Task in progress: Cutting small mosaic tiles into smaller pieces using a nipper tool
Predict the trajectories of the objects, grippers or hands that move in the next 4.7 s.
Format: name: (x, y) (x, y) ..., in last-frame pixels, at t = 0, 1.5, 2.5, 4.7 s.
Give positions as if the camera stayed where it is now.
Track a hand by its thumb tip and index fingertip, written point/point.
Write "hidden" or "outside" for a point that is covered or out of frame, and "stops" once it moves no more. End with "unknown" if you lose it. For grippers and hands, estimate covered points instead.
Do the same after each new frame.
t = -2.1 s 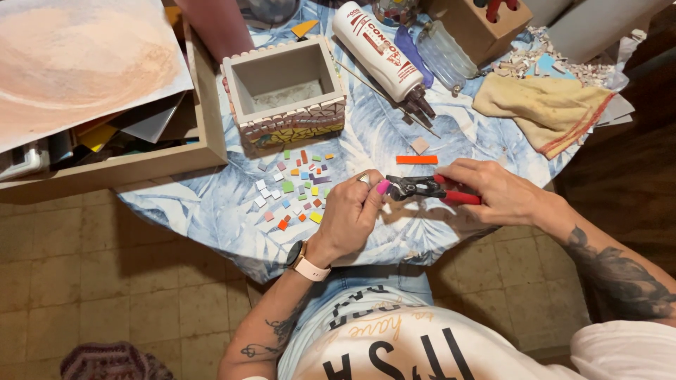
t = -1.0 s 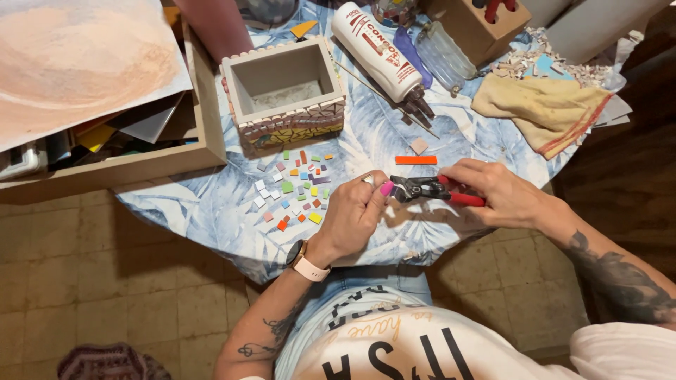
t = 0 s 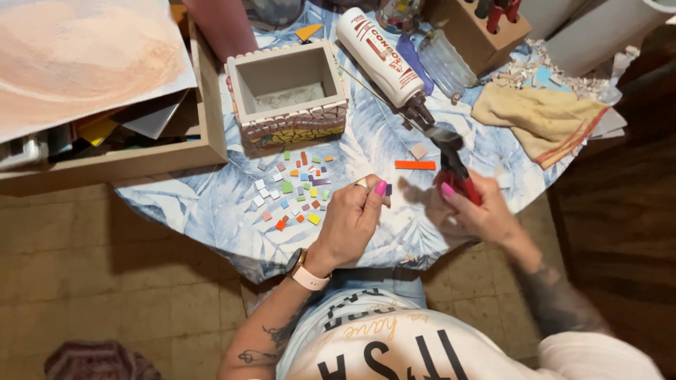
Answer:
red-handled tile nippers: (452, 166) (441, 176) (300, 287) (248, 251)
dark purple square tile: (388, 190) hidden (240, 187) (240, 187)
left hand: (382, 186)/(386, 208) (299, 215)/(300, 217) (328, 267)/(331, 256) (255, 245)/(285, 237)
right hand: (443, 193)/(446, 198) (418, 207)/(411, 194) (333, 309)/(322, 242) unknown

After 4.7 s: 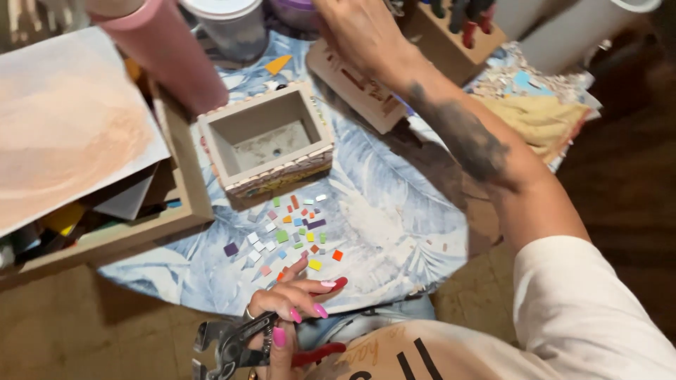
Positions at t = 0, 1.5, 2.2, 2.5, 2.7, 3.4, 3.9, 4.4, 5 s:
red-handled tile nippers: (257, 344) outside (237, 359) (258, 317) (276, 295) (267, 279) (270, 263) (295, 268) (311, 256)
yellow cloth with red trim: (539, 121) (531, 163) (417, 189) (495, 143) (522, 110) (536, 122) stops
thin wooden stick: (374, 129) (374, 129) (374, 129) (374, 129) (374, 129) (340, 122) outside outside outside
left hand: (263, 336)/(293, 316) outside (258, 339)/(279, 335) (287, 296)/(303, 298) (305, 281)/(320, 279) (304, 271)/(312, 263) (302, 259)/(321, 253) (292, 261)/(343, 253) (361, 250)/(357, 243)

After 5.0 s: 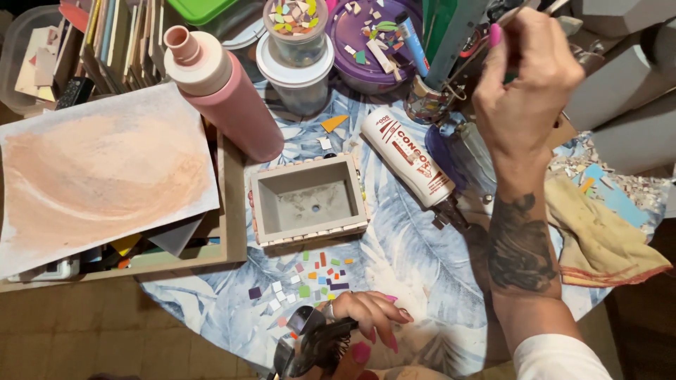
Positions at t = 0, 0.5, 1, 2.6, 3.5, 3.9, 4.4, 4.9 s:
red-handled tile nippers: (319, 341) (312, 347) (347, 367) (438, 250) (441, 252) (437, 252) stops
left hand: (369, 351)/(368, 336) (351, 360)/(358, 335) outside/(380, 326) outside outside outside (304, 8)/outside (296, 7)/outside
right hand: (504, 28)/(503, 34) (439, 81)/(485, 39) outside/(346, 326) (425, 265)/(415, 240) (427, 264)/(415, 239) (425, 266)/(414, 236) (423, 269)/(417, 253) (422, 270)/(413, 246)

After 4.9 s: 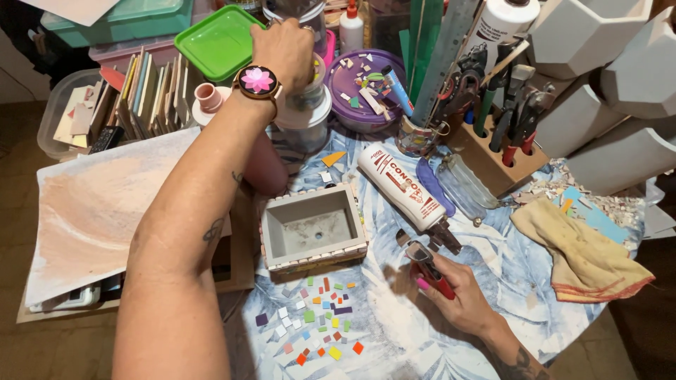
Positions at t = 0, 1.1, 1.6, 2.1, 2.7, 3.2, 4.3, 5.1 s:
red-handled tile nippers: (428, 268) (428, 268) (428, 269) (427, 270) (426, 272) (426, 271) (463, 283) (467, 296)
small yellow-green tile piece: hidden hidden hidden hidden hidden hidden (407, 282) (422, 299)
left hand: (298, 62)/(303, 54) (289, 44)/(289, 37) unknown
right hand: (418, 282)/(409, 261) (417, 283)/(411, 256) (418, 283)/(410, 259) (417, 285)/(410, 254) (418, 287)/(413, 251) (418, 286)/(412, 254) (484, 305)/(469, 272) (496, 317)/(470, 282)

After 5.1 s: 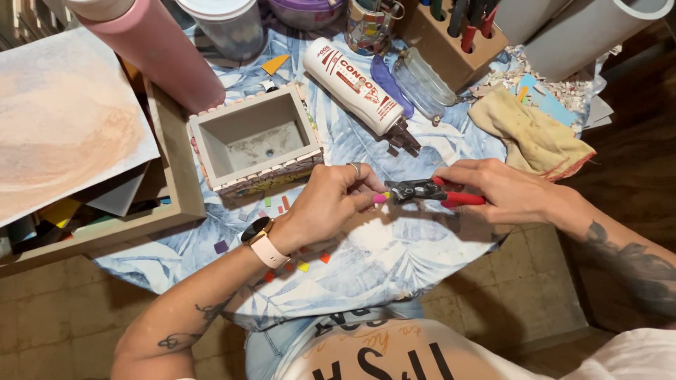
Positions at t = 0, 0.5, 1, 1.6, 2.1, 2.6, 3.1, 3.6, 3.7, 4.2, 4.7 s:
red-handled tile nippers: (430, 191) (437, 188) (444, 192) (445, 193) (445, 194) (447, 180) (460, 184) (461, 184) (465, 183) (442, 186) (442, 192)
small yellow-green tile piece: (387, 195) (393, 187) (402, 191) (404, 191) (404, 193) (404, 192) (411, 200) (418, 207) (418, 206) (405, 201) (391, 194)
left hand: (378, 194)/(379, 199) (386, 180)/(381, 200) (398, 188)/(386, 208) (399, 188)/(391, 206) (401, 188)/(392, 206) (399, 186)/(395, 207) (414, 209)/(408, 230) (415, 200)/(408, 224) (413, 195)/(407, 222) (407, 202)/(403, 222) (389, 184)/(375, 209)
right hand: (457, 205)/(433, 178) (461, 211)/(448, 185) (471, 212)/(451, 189) (475, 210)/(453, 194) (474, 211)/(462, 201) (457, 206)/(447, 186) (425, 218)/(430, 194) (410, 216)/(419, 184) (407, 215)/(421, 183) (405, 217)/(416, 185) (459, 216)/(445, 185)

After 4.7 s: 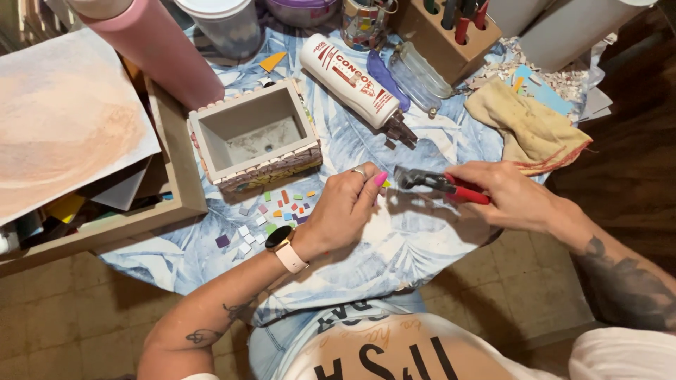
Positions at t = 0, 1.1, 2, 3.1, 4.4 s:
small yellow-green tile piece: (386, 185) (387, 186) (401, 189) (398, 190) hidden
left hand: (384, 175)/(371, 200) (382, 176)/(381, 195) (396, 180)/(396, 195) (393, 181)/(394, 196) (399, 194)/(395, 212)
right hand: (455, 207)/(441, 177) (450, 213)/(434, 189) (462, 216)/(454, 201) (460, 215)/(440, 193) (398, 207)/(409, 189)

